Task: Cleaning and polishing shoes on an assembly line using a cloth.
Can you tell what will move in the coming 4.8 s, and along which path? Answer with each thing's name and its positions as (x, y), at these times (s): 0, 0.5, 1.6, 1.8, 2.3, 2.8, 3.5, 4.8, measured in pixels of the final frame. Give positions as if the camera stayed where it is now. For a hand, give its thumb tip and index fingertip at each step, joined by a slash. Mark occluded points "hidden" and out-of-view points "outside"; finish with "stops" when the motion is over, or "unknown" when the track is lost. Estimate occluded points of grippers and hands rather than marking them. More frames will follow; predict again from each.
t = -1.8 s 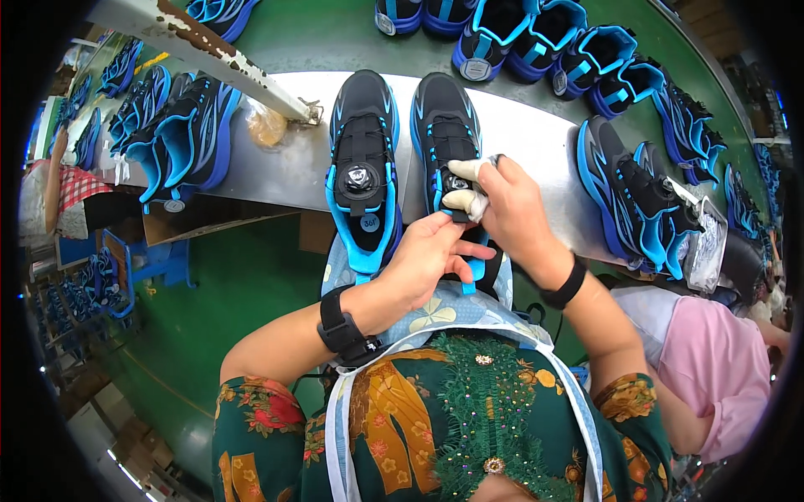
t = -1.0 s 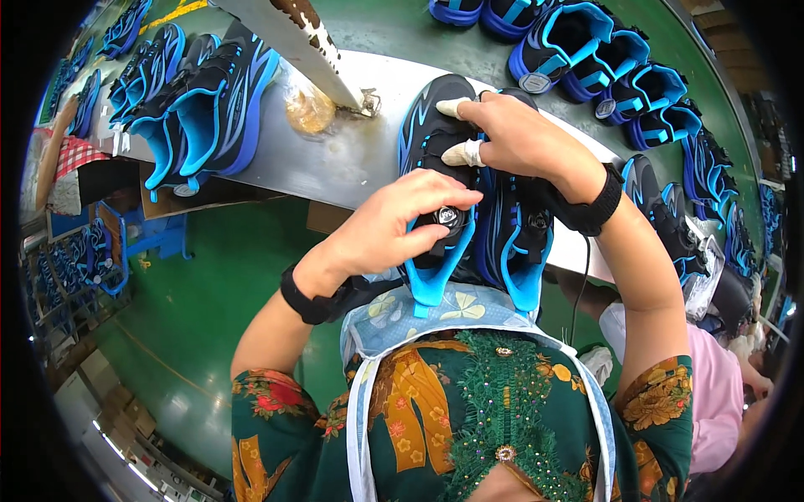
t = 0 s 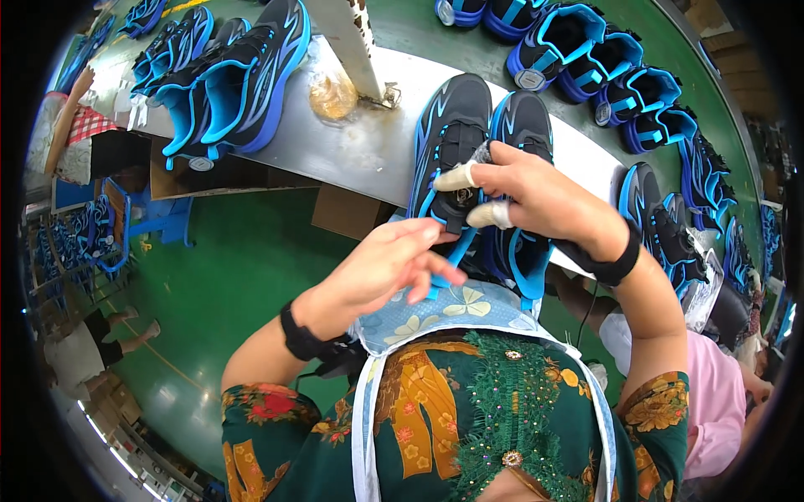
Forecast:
black and blue sneaker (left foot): (450, 169) (450, 175) (453, 177) (461, 173) (477, 158) (477, 158) (414, 130) outside
black and blue sneaker (right foot): (521, 188) (521, 188) (521, 188) (521, 188) (521, 188) (521, 188) (450, 229) outside
black and blue sneaker (right foot): (509, 15) (509, 15) (509, 15) (509, 15) (509, 15) (509, 15) (509, 15) (561, 166)
black and blue sneaker (left foot): (550, 45) (550, 45) (550, 45) (550, 45) (535, 27) (592, 72) (659, 93) (659, 93)
black and blue sneaker (right foot): (598, 65) (598, 65) (598, 65) (598, 65) (601, 41) (642, 78) (680, 88) (680, 88)
black and blue sneaker (left foot): (634, 94) (634, 94) (634, 94) (634, 94) (634, 94) (679, 118) (703, 129) (703, 129)
black and blue sneaker (right foot): (657, 128) (657, 128) (657, 128) (657, 128) (657, 128) (699, 155) (720, 164) (720, 164)
left hand: (433, 227)/(446, 228) (442, 209)/(465, 220) (441, 208)/(459, 221) (446, 209)/(462, 223) (507, 286)/(504, 204) (484, 299)/(460, 227) (382, 228)/(381, 210) outside
right hand: (476, 218)/(447, 182) (457, 212)/(452, 179) (475, 216)/(460, 172) (478, 215)/(468, 182) (562, 82)/(561, 35) (635, 120)/(626, 91) (554, 36)/outside (535, 291)/(515, 267)

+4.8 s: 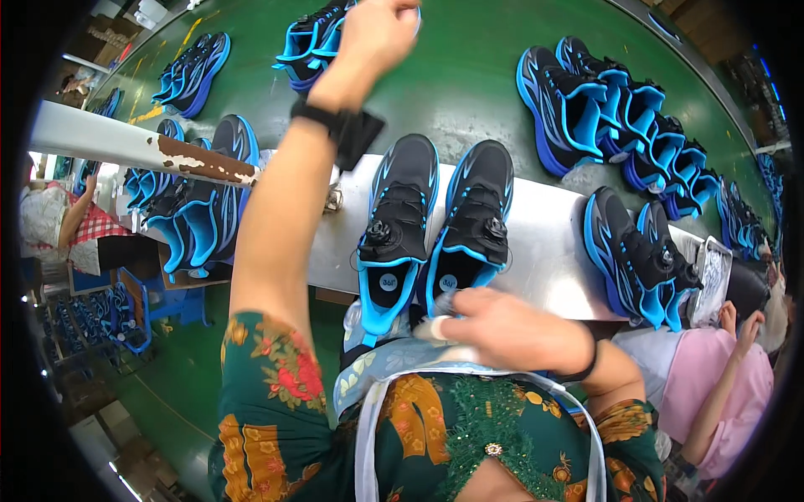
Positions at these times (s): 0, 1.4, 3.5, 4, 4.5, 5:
black and blue sneaker (left foot): (396, 232) (406, 234) (424, 272) stops
black and blue sneaker (right foot): (470, 228) (474, 262) (499, 265) stops
left hand: (408, 13)/(407, 4) (381, 296)/(403, 284) (421, 306)/(438, 281) (437, 305)/(446, 274) stops
right hand: (455, 350)/(431, 332) (423, 261)/(383, 257) (500, 300)/(507, 265) (501, 285)/(518, 264) (502, 298)/(519, 272) (499, 291)/(514, 264)

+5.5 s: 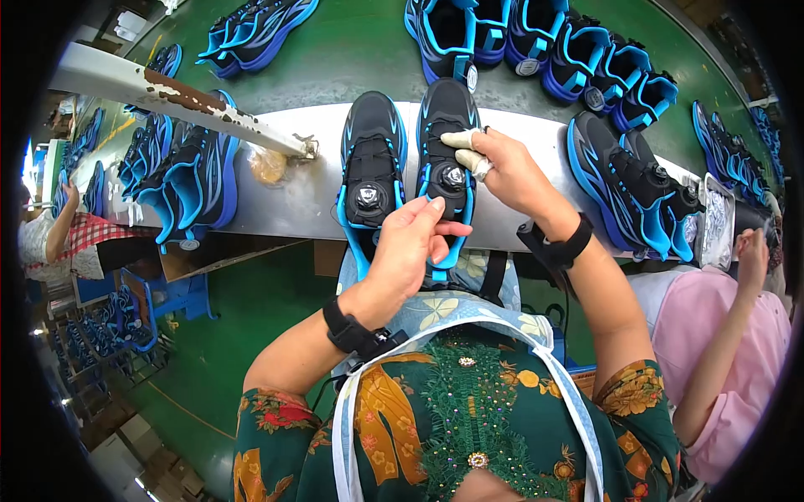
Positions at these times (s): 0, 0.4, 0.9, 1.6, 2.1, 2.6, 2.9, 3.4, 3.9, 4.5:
black and blue sneaker (left foot): (371, 178) (371, 178) (376, 188) (375, 182) (371, 186) (371, 183) (369, 182) (369, 185) (351, 165) outside
black and blue sneaker (right foot): (448, 169) (447, 168) (441, 175) (439, 176) (439, 176) (439, 176) (439, 176) (439, 176) (409, 204) outside
black and blue sneaker (left foot): (440, 38) (440, 38) (440, 38) (440, 38) (440, 38) (440, 38) (440, 38) (440, 38) (440, 38) (473, 22)
black and blue sneaker (right foot): (490, 28) (490, 28) (490, 28) (490, 28) (490, 28) (490, 28) (490, 28) (490, 28) (490, 28) outside
left hand: (440, 201)/(450, 214) (437, 205)/(453, 207) (386, 206)/(384, 169) (386, 219)/(401, 171) (372, 222)/(393, 185) (388, 225)/(401, 182) (381, 227)/(396, 184) (359, 223)/(362, 176) (358, 227)/(375, 162) (318, 26)/outside
right hand: (459, 159)/(446, 135) (444, 192)/(454, 168) (443, 160)/(440, 144) (415, 155)/(385, 134) (411, 158)/(386, 137) (410, 155)/(389, 135) (409, 153)/(389, 134) (431, 143)/(410, 117) (440, 200)/(417, 143) (514, 41)/(501, 30)

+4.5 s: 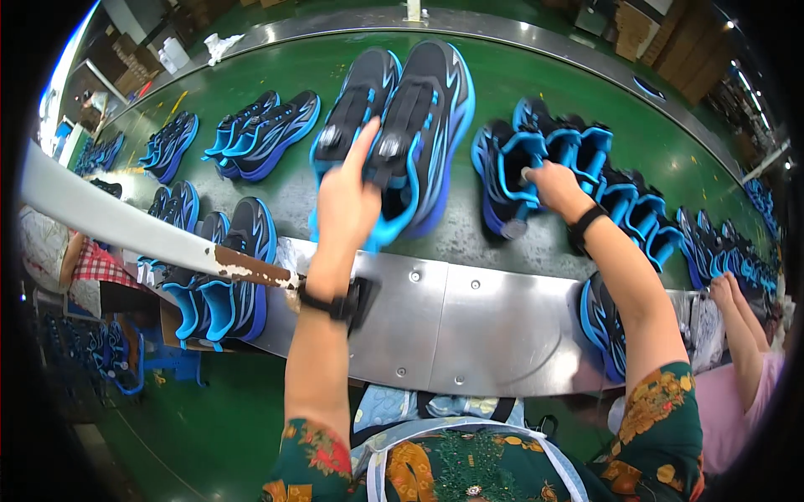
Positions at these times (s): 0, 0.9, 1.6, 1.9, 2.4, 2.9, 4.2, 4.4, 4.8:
black and blue sneaker (left foot): (354, 125) (332, 162) stops
black and blue sneaker (right foot): (421, 136) (382, 166) stops
black and blue sneaker (left foot): (505, 176) (405, 323) (405, 323) (405, 323) (414, 326) (418, 324) (447, 360) stops
black and blue sneaker (right foot): (543, 141) (473, 330) (483, 331) (487, 332) (490, 332) (490, 332) (507, 333) (507, 333) (508, 345)
left hand: (368, 176)/(374, 126) (447, 417)/(457, 412) (477, 363)/(480, 371) (472, 386)/(477, 384) (395, 366)/(406, 369) (432, 396)/(423, 371) (509, 369)/(516, 370) (511, 396)/(520, 392) (457, 388)/(461, 363)
right hand: (539, 192)/(528, 180) (522, 325)/(499, 286) (502, 361)/(481, 342) (497, 356)/(516, 333) (443, 345)/(416, 341) (443, 356)/(422, 330) (522, 358)/(519, 341) (532, 350)/(540, 343) (517, 363)/(516, 340)

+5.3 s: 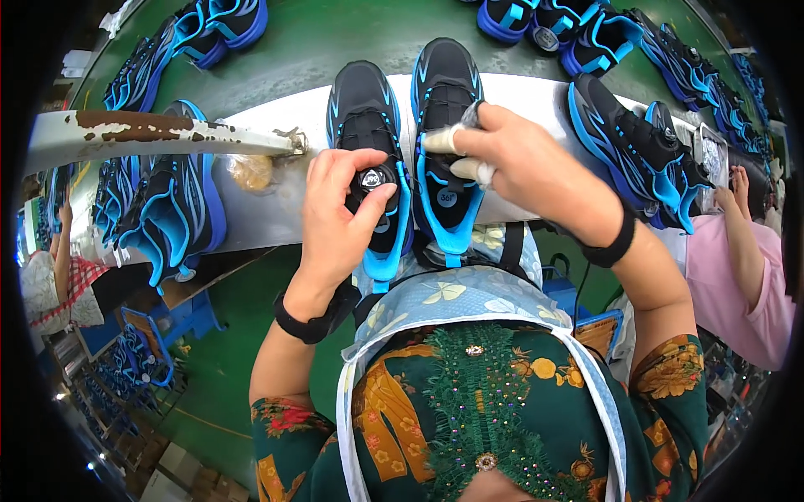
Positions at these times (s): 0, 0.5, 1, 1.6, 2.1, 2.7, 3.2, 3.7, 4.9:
black and blue sneaker (left foot): (369, 169) (373, 169) (371, 168) (370, 167) (361, 170) (361, 169) (360, 168) (357, 170) (341, 80)
black and blue sneaker (right foot): (448, 148) (453, 149) (449, 147) (449, 146) (448, 150) (444, 149) (444, 149) (444, 149) (436, 116)
black and blue sneaker (left foot): (559, 23) (559, 23) (559, 23) (559, 23) (559, 23) (559, 23) (559, 23) (559, 23) outside
black and blue sneaker (right foot): (601, 44) (601, 44) (601, 44) (601, 44) (601, 44) (601, 44) (601, 44) (601, 44) (568, 9)
left hand: (376, 192)/(378, 155) (376, 203)/(383, 152) (374, 197)/(379, 159) (379, 193)/(375, 155) (385, 203)/(383, 155) (382, 215)/(399, 163) (372, 209)/(381, 173) (368, 212)/(385, 185) (357, 157)/(361, 130)
right hand: (454, 175)/(456, 146) (474, 162)/(478, 131) (455, 179)/(462, 150) (444, 165)/(459, 136) (458, 138)/(455, 126) (410, 139)/(393, 109) (407, 132)/(390, 108) (418, 128)/(395, 108) (506, 2)/outside

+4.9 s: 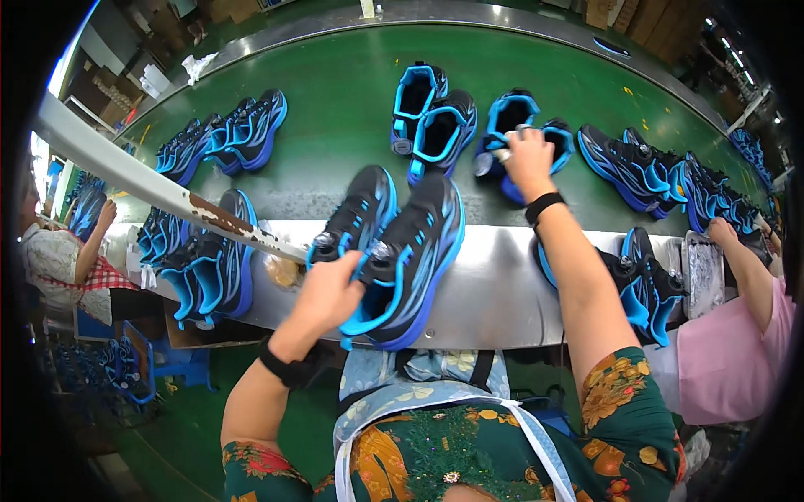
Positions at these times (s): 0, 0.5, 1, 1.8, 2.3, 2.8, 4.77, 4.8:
black and blue sneaker (left foot): (352, 226) (248, 111) stops
black and blue sneaker (right foot): (412, 261) (347, 106) (293, 86) stops
black and blue sneaker (left foot): (416, 107) (416, 107) (389, 231) (382, 248) (382, 248) (386, 257) (382, 276) (384, 281)
black and blue sneaker (right foot): (442, 136) (439, 142) (448, 245) (446, 281) (443, 284) (451, 299) stops
black and blue sneaker (left foot): (505, 129) (497, 105) stops
left hand: (357, 281)/(364, 261) (367, 83)/(361, 89) (385, 292)/(386, 278) (415, 326)/(413, 329) (432, 326)/(438, 327) (344, 258)/(350, 255) (355, 311)/(357, 298) (348, 306)/(349, 292)
right hand: (499, 152)/(508, 136) (429, 185)/(434, 156) (443, 310)/(446, 291) (465, 312)/(439, 304) (440, 314)/(434, 291) (399, 259)/(351, 235) (405, 293)/(403, 274) (415, 289)/(412, 270)

